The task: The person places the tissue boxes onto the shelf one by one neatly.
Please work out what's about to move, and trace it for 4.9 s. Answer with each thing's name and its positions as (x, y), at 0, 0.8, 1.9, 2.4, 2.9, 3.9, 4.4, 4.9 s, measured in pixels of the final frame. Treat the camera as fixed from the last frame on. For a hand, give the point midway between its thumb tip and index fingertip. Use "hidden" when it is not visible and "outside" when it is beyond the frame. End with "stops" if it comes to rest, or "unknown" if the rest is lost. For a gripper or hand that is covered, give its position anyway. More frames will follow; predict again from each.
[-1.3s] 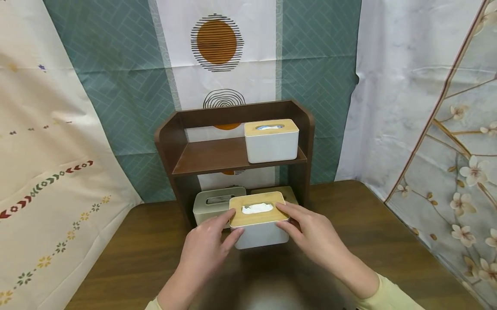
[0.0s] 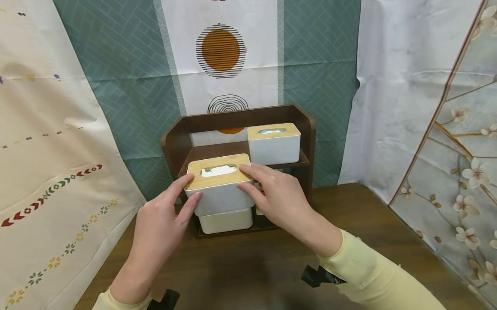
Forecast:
white tissue box with wooden lid: (221, 184) (212, 162) (210, 154) stops
left hand: (194, 186) (184, 158) (184, 147) (185, 144) (186, 145) stops
right hand: (237, 178) (225, 153) (222, 142) (220, 139) (220, 140) (221, 142) stops

